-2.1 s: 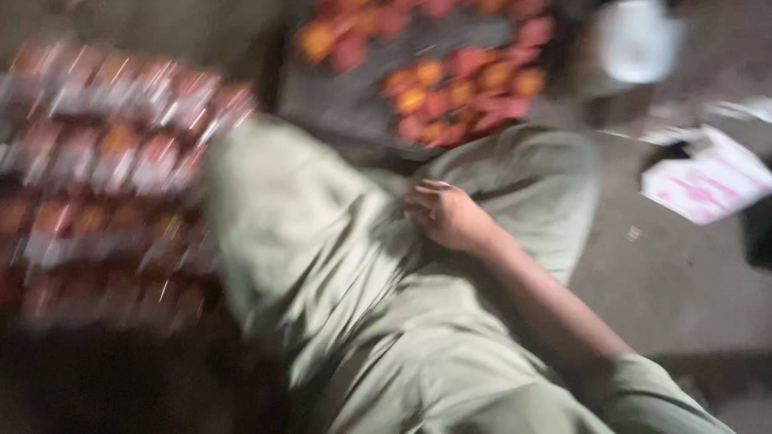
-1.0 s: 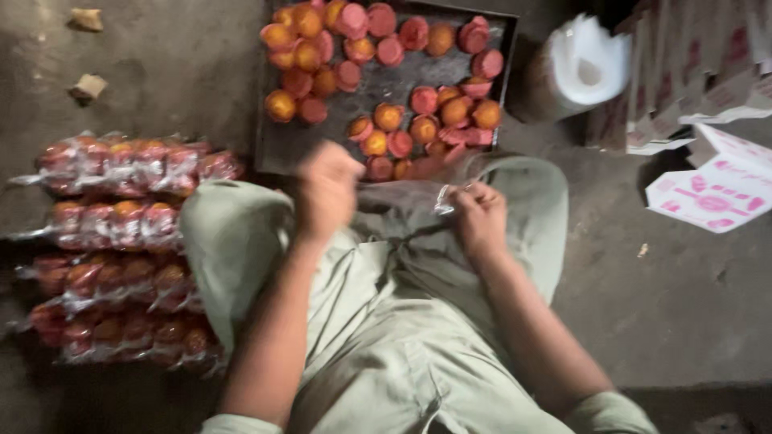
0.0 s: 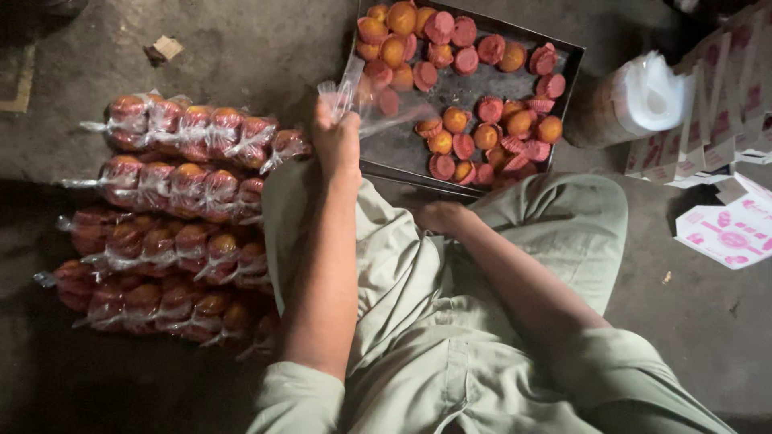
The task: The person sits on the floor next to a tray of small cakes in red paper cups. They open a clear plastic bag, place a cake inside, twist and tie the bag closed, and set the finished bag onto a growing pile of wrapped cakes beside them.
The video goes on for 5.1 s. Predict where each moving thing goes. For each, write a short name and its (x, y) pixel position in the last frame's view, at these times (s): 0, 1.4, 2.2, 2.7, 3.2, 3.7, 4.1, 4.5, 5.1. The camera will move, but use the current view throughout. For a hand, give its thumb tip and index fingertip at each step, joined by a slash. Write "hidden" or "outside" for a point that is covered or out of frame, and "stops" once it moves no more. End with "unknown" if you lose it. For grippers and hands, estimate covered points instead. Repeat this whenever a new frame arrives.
clear plastic bag: (368, 102) (455, 160) (465, 201) (459, 211) (344, 24) (377, 60) (420, 79) (445, 151) (482, 216)
stack of cakes in red paper cups: hidden hidden hidden hidden (461, 118) (423, 129) (468, 123) (505, 181) (479, 160)
left hand: (351, 113)/(346, 98) (425, 144)/(419, 146) (442, 179)/(432, 184) (463, 193)/(473, 182) (364, 81)/(330, 31) (372, 99)/(367, 75) (433, 136)/(442, 115) (433, 175)/(423, 183) (496, 185)/(521, 174)
right hand: (411, 223)/(406, 217) (501, 168)/(507, 165) (495, 213)/(502, 204) (475, 232)/(466, 215) (461, 134)/(464, 113) (420, 138)/(427, 118) (468, 128)/(495, 102) (491, 190)/(526, 156) (488, 198)/(481, 186)

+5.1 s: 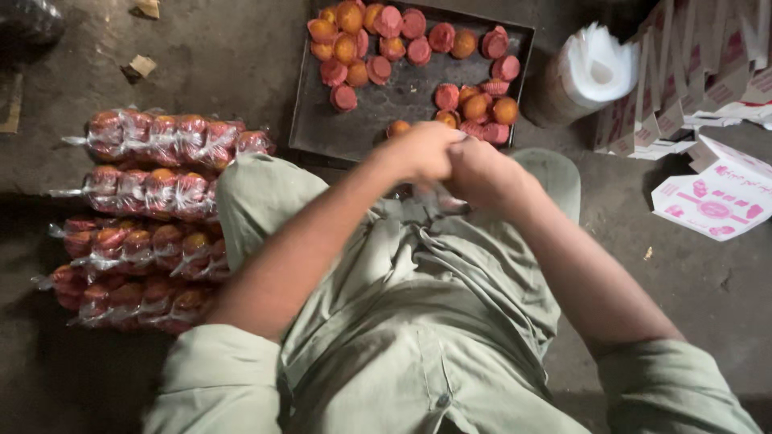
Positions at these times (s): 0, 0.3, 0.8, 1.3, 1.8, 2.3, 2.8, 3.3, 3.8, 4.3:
clear plastic bag: (434, 197) (443, 188) (369, 107) (331, 72) (323, 78) (339, 89) (410, 132) (455, 202) (506, 216) (510, 229)
stack of cakes in red paper cups: (419, 140) (402, 129) (372, 110) (325, 68) (318, 75) (339, 84) (409, 135) (452, 184) (491, 228) (493, 242)
stack of cakes in red paper cups: hidden hidden hidden (427, 139) (424, 129) (397, 134) (477, 119) (497, 168) (512, 206) (518, 218)
left hand: (439, 164)/(464, 151) (466, 147)/(470, 148) (343, 98)/(358, 73) (297, 75)/(308, 40) (293, 76)/(301, 41) (312, 81)/(322, 51) (393, 123)/(413, 108) (481, 160)/(501, 154) (598, 264)/(603, 259) (597, 274)/(595, 274)
right hand: (442, 179)/(437, 169) (437, 161)/(420, 149) (440, 78)/(438, 77) (431, 135)/(435, 118) (405, 150)/(419, 127) (398, 160)/(403, 132) (459, 147)/(500, 104) (481, 181)/(479, 178) (522, 244)/(526, 216) (538, 251)/(539, 223)

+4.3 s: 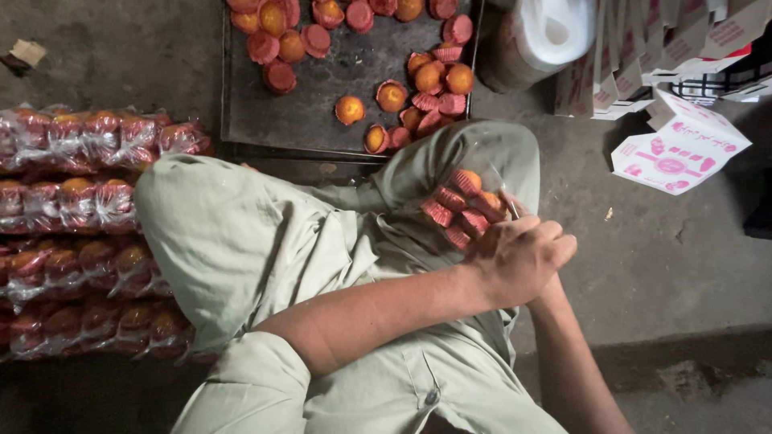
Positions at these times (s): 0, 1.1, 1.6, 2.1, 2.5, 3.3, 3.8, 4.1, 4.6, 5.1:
clear plastic bag: (468, 210) (424, 214) (381, 253) (461, 191) (479, 211) (408, 225) (31, 396) (41, 396) (23, 397) (23, 397)
clear plastic bag: hidden hidden hidden hidden hidden hidden hidden hidden (315, 172) (373, 182)
stack of cakes in red paper cups: (451, 225) (421, 232) hidden hidden hidden hidden hidden hidden hidden hidden
stack of cakes in red paper cups: (475, 198) (429, 196) hidden hidden hidden hidden hidden hidden hidden hidden
left hand: (554, 255)/(552, 254) (406, 219)/(411, 200) (362, 263)/(370, 271) (469, 227)/(469, 210) (486, 238)/(504, 190) (385, 240)/(388, 237) outside outside (292, 133)/(292, 103) (353, 152)/(352, 147)
right hand: (498, 229)/(498, 198) (452, 239)/(453, 214) (414, 259)/(397, 239) (466, 227)/(469, 195) (508, 218)/(516, 213) (448, 229)/(442, 209) (360, 193)/(357, 188) (354, 201)/(352, 191) (327, 186)/(332, 180) (373, 163)/(370, 159)

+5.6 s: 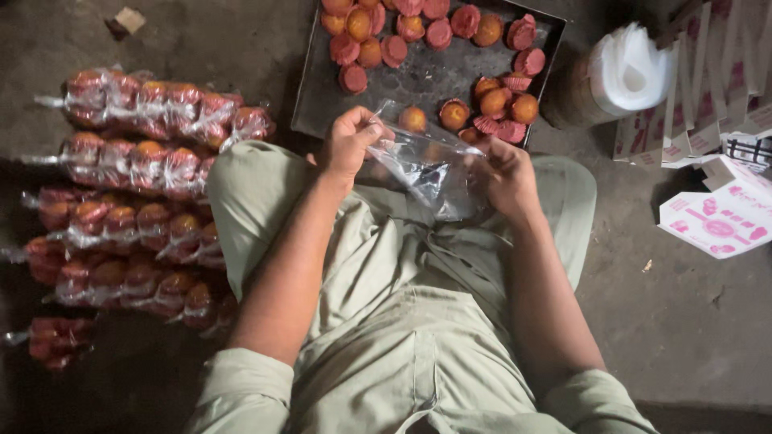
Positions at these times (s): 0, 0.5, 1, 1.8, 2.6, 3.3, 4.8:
clear plastic bag: (428, 169) (427, 143) (413, 156) (428, 191) (289, 29) (358, 40) (392, 78)
stack of cakes in red paper cups: hidden hidden hidden hidden hidden (370, 94) (402, 139)
left hand: (374, 125)/(374, 127) (384, 118)/(381, 122) (408, 150)/(387, 146) (418, 174)/(423, 157) (300, 62)/(270, 47) (371, 90)/(343, 59) (394, 129)/(393, 103)
right hand: (471, 162)/(472, 165) (484, 136)/(505, 136) (444, 175)/(457, 177) (456, 187)/(456, 175) (329, 30)/outside (426, 130)/(435, 98) (458, 165)/(461, 162)

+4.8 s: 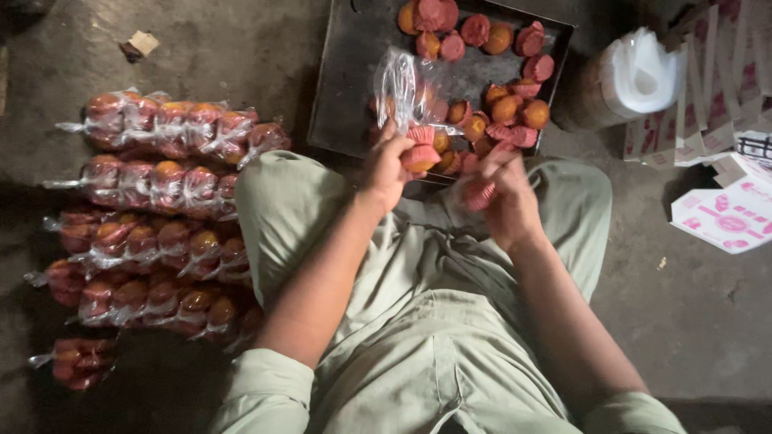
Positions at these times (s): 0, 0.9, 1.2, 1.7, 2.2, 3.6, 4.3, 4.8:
clear plastic bag: (408, 90) (461, 141) (459, 141) (459, 141) (464, 201) (338, 59) (349, 60) (392, 92)
stack of cakes in red paper cups: (419, 149) (447, 187) (450, 188) (453, 200) (475, 180) (337, 60) (345, 63) (388, 96)
stack of cakes in red paper cups: hidden hidden hidden hidden hidden (467, 103) (455, 43) (501, 65)
left hand: (411, 140)/(408, 114) (450, 163)/(457, 174) (444, 166)/(457, 171) (442, 164)/(443, 170) (456, 184)/(473, 173) (312, 63)/(325, 31) (318, 65)/(331, 35) (364, 87)/(385, 61)
right hand: (478, 175)/(480, 171) (462, 179)/(465, 167) (447, 203)/(466, 171) (440, 211)/(471, 179) (485, 208)/(478, 179) (454, 112)/(466, 104) (449, 60)/(456, 31) (475, 81)/(525, 42)

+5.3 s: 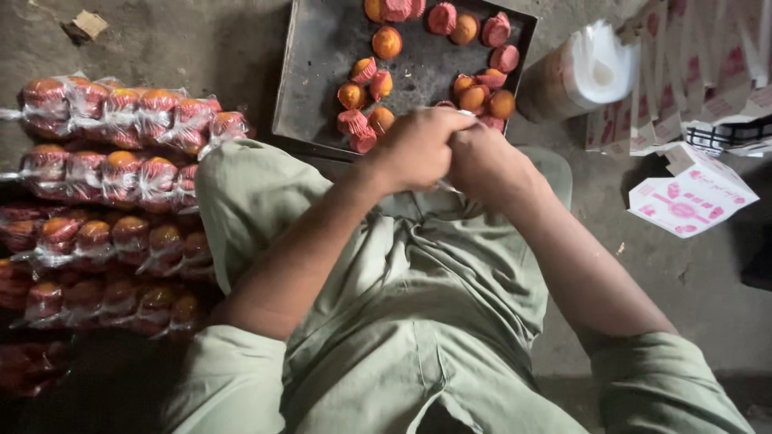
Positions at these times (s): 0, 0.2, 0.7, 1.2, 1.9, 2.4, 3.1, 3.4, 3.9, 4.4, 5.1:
clear plastic bag: (34, 368) (34, 368) (34, 368) (34, 368) (34, 368) (34, 368) (34, 368) (34, 368) (34, 368) (34, 368) (43, 332)
clear plastic bag: (449, 187) (456, 191) (498, 228) (475, 209) (437, 231) (463, 228) (504, 224) (498, 231) (504, 250) (365, 259) (118, 362)
stack of cakes in red paper cups: (420, 163) (443, 189) (491, 245) hidden hidden hidden hidden hidden hidden hidden hidden
stack of cakes in red paper cups: (484, 131) (490, 158) (505, 216) (490, 200) hidden hidden hidden hidden hidden hidden hidden
left hand: (447, 138)/(467, 125) (495, 151)/(515, 143) (595, 285)/(604, 283) (573, 270)/(573, 258) (448, 222)/(455, 205) (466, 205)/(470, 186) (518, 237)/(525, 212) (510, 258)/(529, 211) (505, 262)/(536, 235) (318, 271)/(333, 261) (45, 326)/(51, 322)
right hand: (447, 173)/(444, 163) (489, 190)/(476, 180) (543, 253)/(543, 235) (536, 310)/(526, 281) (461, 258)/(461, 244) (428, 241)/(418, 226) (510, 236)/(514, 213) (529, 234)/(539, 232) (517, 278)/(508, 251) (472, 203)/(476, 194) (457, 174)/(469, 172)

